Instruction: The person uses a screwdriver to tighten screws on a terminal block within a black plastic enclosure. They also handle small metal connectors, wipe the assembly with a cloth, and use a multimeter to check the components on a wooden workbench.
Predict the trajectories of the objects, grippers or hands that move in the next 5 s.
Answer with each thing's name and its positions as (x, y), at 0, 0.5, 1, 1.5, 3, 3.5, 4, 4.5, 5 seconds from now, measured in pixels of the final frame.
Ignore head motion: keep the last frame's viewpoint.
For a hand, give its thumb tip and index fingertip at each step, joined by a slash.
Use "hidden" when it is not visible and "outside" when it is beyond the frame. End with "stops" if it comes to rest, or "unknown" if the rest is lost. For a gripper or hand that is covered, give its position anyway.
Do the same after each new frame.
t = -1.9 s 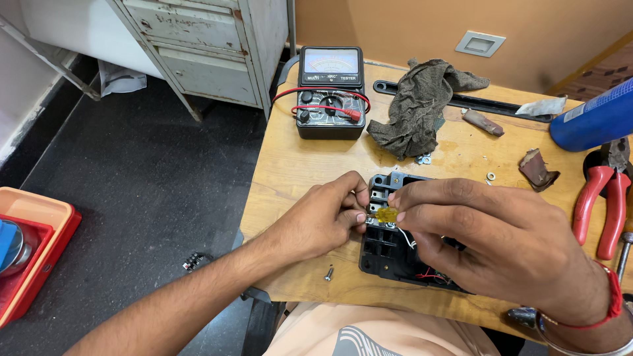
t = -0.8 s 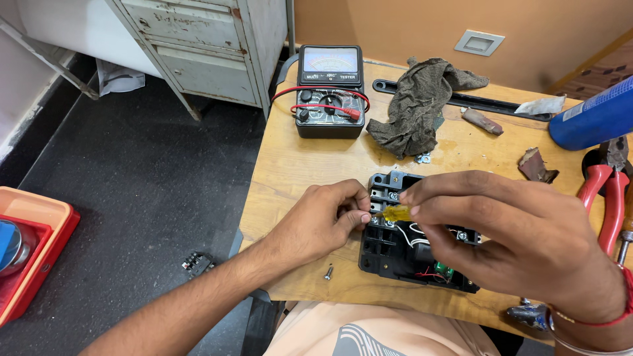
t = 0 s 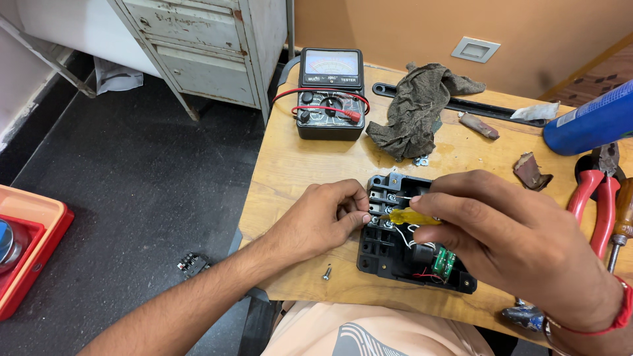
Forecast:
yellow-handled screwdriver: (405, 217) (408, 215) (409, 217) (409, 221) (407, 195) (395, 188) (401, 203) (386, 202) (395, 194)
left hand: (367, 219)/(362, 213) (365, 219)/(362, 214) (366, 219)/(362, 216) (364, 219)/(361, 217) (366, 221)/(366, 213) (363, 221)/(364, 212) (364, 219)/(364, 213) (363, 220)/(362, 216) (374, 220)/(375, 204)
right hand: (419, 238)/(423, 201) (423, 232)/(431, 198) (413, 238)/(426, 202) (423, 236)/(431, 207) (395, 221)/(417, 187) (385, 205)/(393, 176) (381, 218)/(390, 180) (371, 223)/(400, 194) (378, 216)/(424, 188)

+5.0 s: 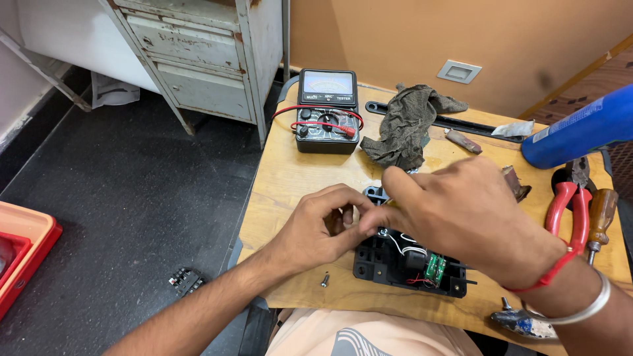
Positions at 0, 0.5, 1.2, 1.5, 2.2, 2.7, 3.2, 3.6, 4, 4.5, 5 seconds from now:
yellow-handled screwdriver: (388, 204) (392, 209) (391, 202) (397, 208) (386, 208) (390, 208) (394, 208) (394, 212) (393, 216) (384, 209) (403, 217)
left hand: (369, 228)/(369, 213) (380, 225)/(386, 209) (381, 216)/(389, 201) (388, 225)/(386, 208) (381, 221)/(387, 209) (385, 222)/(392, 210) (383, 238)/(384, 209) (389, 236)/(394, 217) (386, 228)/(387, 218) (364, 287)/(372, 210) (362, 276)/(369, 205)
right hand: (373, 224)/(415, 199) (404, 221)/(386, 193) (395, 214)/(405, 186) (376, 226)/(418, 201) (386, 221)/(405, 200) (380, 215)/(410, 199) (370, 225)/(411, 202) (377, 218)/(410, 207) (380, 229)/(406, 209) (386, 210)/(375, 176) (381, 218)/(420, 216)

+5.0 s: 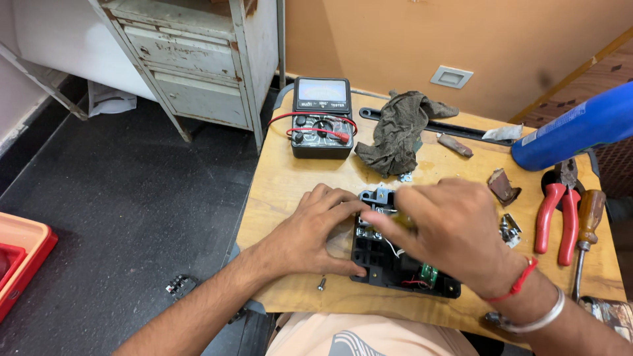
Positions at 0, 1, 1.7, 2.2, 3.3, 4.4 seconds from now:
yellow-handled screwdriver: (398, 220) (383, 213) (376, 212) (378, 212) (451, 201) (505, 231)
right hand: (376, 220)/(414, 219) (393, 220)/(360, 185) (374, 224)/(357, 193) (386, 220)/(367, 181) (459, 193)/(492, 158) (406, 174)/(404, 130)

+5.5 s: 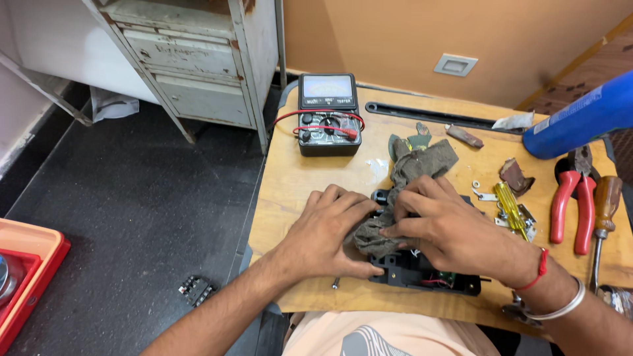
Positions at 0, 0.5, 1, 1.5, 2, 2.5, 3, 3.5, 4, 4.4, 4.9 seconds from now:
dark grey-brown cloth: (404, 193) (490, 94) (420, 122) (450, 121) stops
small metal screw with washer: hidden hidden hidden hidden hidden (433, 169) (425, 164) (421, 161) (442, 159) (467, 162) (500, 168)
left hand: (374, 278)/(373, 206) (378, 277)/(378, 207) (383, 193)/(380, 186) (401, 175)/(407, 167) (401, 177)/(402, 171) (404, 176)/(409, 169) (408, 170)/(403, 164) (408, 171)/(404, 166) (443, 168)/(438, 163) (463, 171)/(466, 163) (491, 177)/(490, 168)
right hand: (417, 247)/(388, 235) (530, 68)/(532, 63) (435, 136)/(420, 114) (445, 164)/(436, 160) (439, 165)/(435, 159) (443, 174)/(439, 168) (434, 166)/(430, 163) (429, 165)/(425, 161) (445, 162)/(435, 162) (469, 169)/(468, 162) (506, 182)/(503, 166)

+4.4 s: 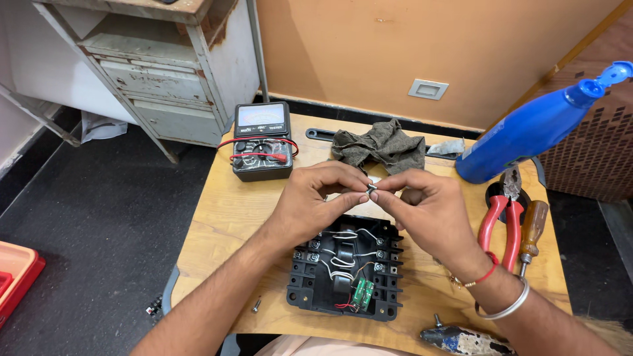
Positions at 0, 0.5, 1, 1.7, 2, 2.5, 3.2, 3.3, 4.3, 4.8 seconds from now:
dark grey-brown cloth: (381, 147) (381, 147) (381, 147) (379, 144) (382, 165) (393, 139) (358, 186) (354, 185) (385, 204) (378, 197)
small metal screw with washer: (371, 189) (380, 197) (382, 202) (358, 193) (349, 183) (351, 187) hidden hidden hidden (361, 186)
left hand: (361, 198)/(365, 190) (372, 205)/(368, 197) (374, 211)/(365, 207) (355, 205)/(344, 196) (348, 194)/(336, 186) (348, 197)/(336, 193) (352, 191)/(335, 185) (352, 194)/(340, 190) (375, 200)/(373, 185) (358, 190)/(347, 182)
right hand: (376, 195)/(378, 188) (387, 210)/(385, 194) (390, 213)/(391, 201) (412, 155)/(416, 141) (407, 160)/(411, 152) (447, 108)/(442, 110) (363, 197)/(361, 179) (369, 186)/(363, 175) (380, 166)/(389, 184) (378, 181)/(367, 176)

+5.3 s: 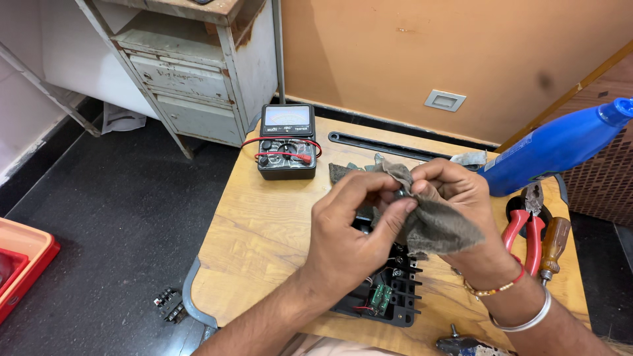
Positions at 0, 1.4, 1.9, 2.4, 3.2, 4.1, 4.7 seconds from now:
dark grey-brown cloth: (427, 216) (401, 216) (503, 132) (438, 145) (369, 160) (380, 150) (380, 150)
small metal screw with washer: (403, 193) hidden (361, 177) (337, 172) (335, 183) (334, 205) (331, 210)
left hand: (411, 204)/(395, 186) (386, 205)/(390, 183) (356, 189)/(368, 170) (337, 183)/(342, 165) (332, 191)/(339, 168) (327, 209)/(329, 176) (325, 215)/(332, 210)
right hand: (418, 186)/(412, 181) (410, 184)/(410, 204) outside/(490, 24) unknown

